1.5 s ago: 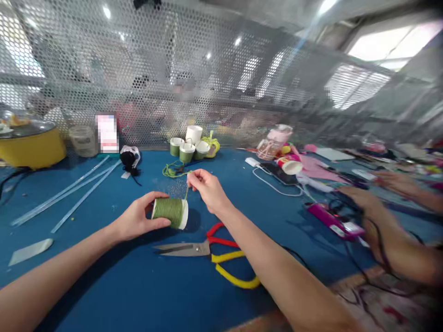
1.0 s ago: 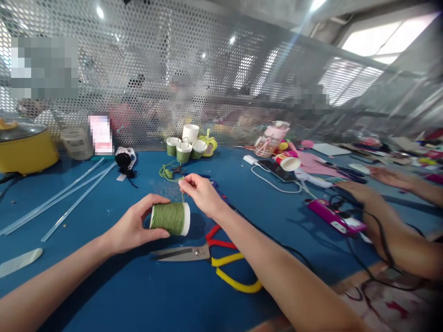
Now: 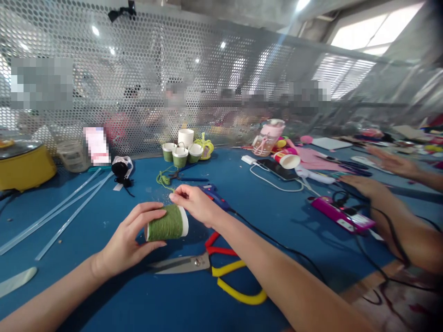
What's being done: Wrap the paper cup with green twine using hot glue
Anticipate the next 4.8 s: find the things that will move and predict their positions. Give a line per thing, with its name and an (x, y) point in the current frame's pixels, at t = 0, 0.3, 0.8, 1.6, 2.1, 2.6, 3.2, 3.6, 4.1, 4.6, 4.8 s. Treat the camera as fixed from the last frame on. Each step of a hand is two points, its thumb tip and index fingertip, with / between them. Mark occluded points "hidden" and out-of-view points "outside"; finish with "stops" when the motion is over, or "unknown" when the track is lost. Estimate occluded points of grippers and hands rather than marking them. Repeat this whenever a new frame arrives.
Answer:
twine-wrapped paper cup: (167, 223) (166, 220) (163, 222) (163, 220) (169, 233) (167, 231) (164, 224) (161, 222) stops
blue hot glue gun: (215, 196) (215, 196) (215, 196) (215, 196) (215, 196) (215, 196) (205, 179) (204, 198) (205, 202) (204, 204) (206, 207)
green twine: (171, 193) (171, 193) (170, 193) (171, 193) (164, 197) (160, 187) stops
left hand: (163, 237)/(165, 213) (163, 236)/(166, 211) (163, 229)/(160, 202) (161, 234)/(161, 207) (162, 247)/(174, 216) (161, 244)/(170, 215) (157, 234)/(166, 212) (160, 231)/(164, 210) stops
right hand: (169, 195)/(175, 201) (170, 194)/(174, 201) (169, 195)/(176, 202) (171, 193)/(175, 200) (162, 199)/(167, 203) (195, 173)/(194, 181) (209, 196)/(209, 191) (203, 211)/(207, 217) (201, 214)/(210, 225) (200, 215)/(209, 224) (203, 218)/(211, 225)

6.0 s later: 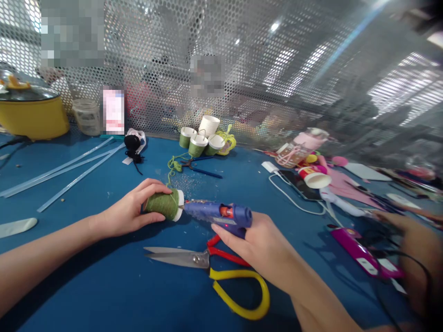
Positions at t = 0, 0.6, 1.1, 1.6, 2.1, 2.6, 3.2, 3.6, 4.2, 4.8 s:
blue hot glue gun: (222, 214) (223, 210) (221, 203) (223, 204) (225, 205) (224, 208) (222, 214) (223, 210) (221, 203) (220, 194)
left hand: (164, 214)/(171, 193) (163, 216)/(172, 196) (164, 217)/(174, 199) (161, 218)/(173, 203) (161, 219)/(173, 204) (162, 217)/(173, 199) (164, 215)/(170, 195) (163, 216)/(172, 196) (162, 217)/(172, 201) (162, 217)/(173, 201)
right hand: (214, 223)/(222, 232) (216, 218)/(220, 227) (214, 212)/(217, 218) (216, 214)/(220, 223) (217, 215)/(224, 228) (215, 218)/(220, 226) (215, 223)/(220, 231) (217, 219)/(220, 227) (213, 212)/(222, 225) (208, 206)/(218, 213)

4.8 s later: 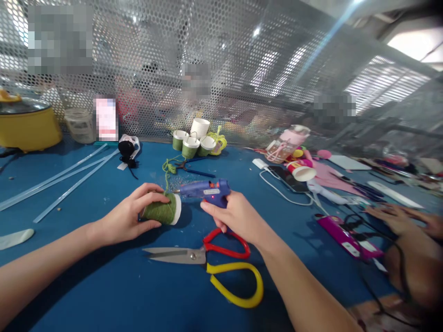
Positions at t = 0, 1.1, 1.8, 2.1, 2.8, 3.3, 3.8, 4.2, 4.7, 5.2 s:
twine-wrapped paper cup: (163, 209) (168, 214) (166, 218) (169, 223) (172, 221) (172, 222) (166, 204) (163, 198) (161, 204) (164, 216)
green twine: (168, 172) (168, 179) (190, 179) (190, 181) (181, 183) (178, 185) (172, 171) (170, 169) (167, 170) (167, 176)
left hand: (159, 218)/(168, 202) (159, 223)/(175, 215) (167, 228)/(173, 200) (168, 236)/(176, 208) (166, 237)/(176, 212) (165, 235)/(178, 215) (165, 219)/(166, 192) (164, 215)/(162, 181) (165, 214)/(164, 188) (167, 226)/(167, 193)
right hand: (201, 204)/(211, 211) (170, 178)/(165, 200) (190, 170)/(194, 177) (187, 172)/(191, 179) (179, 182)/(185, 190) (175, 188)/(183, 195) (185, 179)/(191, 187) (177, 192)/(181, 196) (182, 179)/(181, 187) (179, 181)/(166, 196)

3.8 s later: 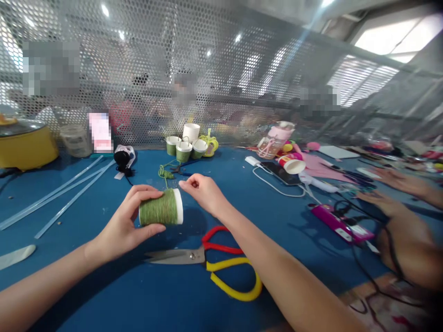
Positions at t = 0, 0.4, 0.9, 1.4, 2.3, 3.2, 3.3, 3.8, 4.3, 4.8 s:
twine-wrapped paper cup: (161, 207) (159, 203) (157, 208) (161, 220) (164, 224) (159, 218) stops
blue hot glue gun: (205, 186) (205, 186) (205, 186) (205, 186) (205, 186) (202, 187) (201, 192) (204, 203) (205, 204) (206, 207)
left hand: (162, 222)/(161, 196) (161, 219)/(157, 187) (162, 218)/(159, 193) (165, 229)/(163, 198) (166, 238)/(170, 208) (160, 230)/(163, 203) stops
right hand: (179, 183)/(186, 189) (172, 195)/(176, 199) (176, 183)/(176, 190) (172, 184)/(162, 200) (203, 165)/(203, 173) (202, 205)/(201, 205) (202, 210)/(206, 213) (204, 218)/(214, 225) (206, 218)/(208, 221) (206, 218)/(211, 225)

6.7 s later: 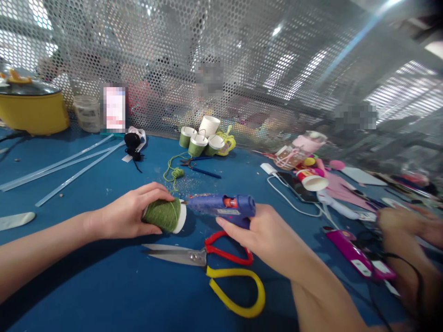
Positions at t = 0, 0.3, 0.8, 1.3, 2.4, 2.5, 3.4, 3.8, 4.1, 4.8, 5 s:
twine-wrapped paper cup: (165, 215) (166, 216) (166, 216) (166, 215) (165, 215) (165, 214) (165, 213) (165, 212) (166, 204) (170, 219) (169, 220)
blue hot glue gun: (226, 206) (226, 206) (225, 205) (223, 203) (225, 218) (225, 219) (220, 201) (223, 184) (219, 183) (229, 202) (229, 202)
right hand: (220, 217)/(226, 228) (219, 217)/(226, 228) (219, 216)/(227, 227) (220, 215)/(228, 226) (224, 229)/(226, 241) (225, 229)/(228, 242) (214, 213)/(225, 226) (216, 197)/(222, 201) (216, 184)/(218, 196) (181, 172)/(169, 199) (177, 185)/(170, 200)

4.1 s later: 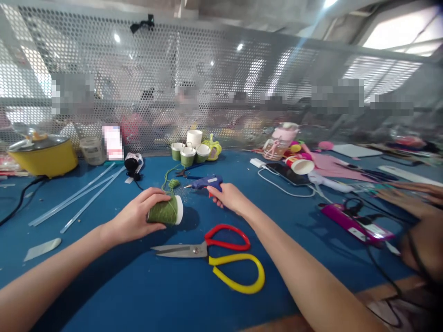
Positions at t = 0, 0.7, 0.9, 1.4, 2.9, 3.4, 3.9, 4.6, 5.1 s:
twine-wrapped paper cup: (165, 210) (170, 222) (170, 223) (173, 229) (172, 223) (170, 219) (166, 222) (174, 236) (170, 227)
blue hot glue gun: (207, 184) (213, 197) stops
green twine: (173, 184) (170, 186) (172, 187) (172, 193) (173, 190) (173, 190) (170, 191) (168, 197) (168, 194)
left hand: (164, 222)/(170, 200) (167, 233)/(179, 211) (165, 236)/(178, 214) (167, 239)/(179, 217) (171, 237)/(174, 213) (173, 235)/(167, 197) (172, 228)/(168, 207) (177, 249)/(183, 215) (174, 239)/(175, 214)
right hand: (207, 187)/(212, 198) (171, 181)/(168, 207) (169, 192)/(168, 207) (167, 208)/(172, 208) (175, 194)/(181, 202) (177, 192)/(182, 201) (173, 197)/(179, 204) (168, 202)/(174, 204) (201, 180)/(199, 183)

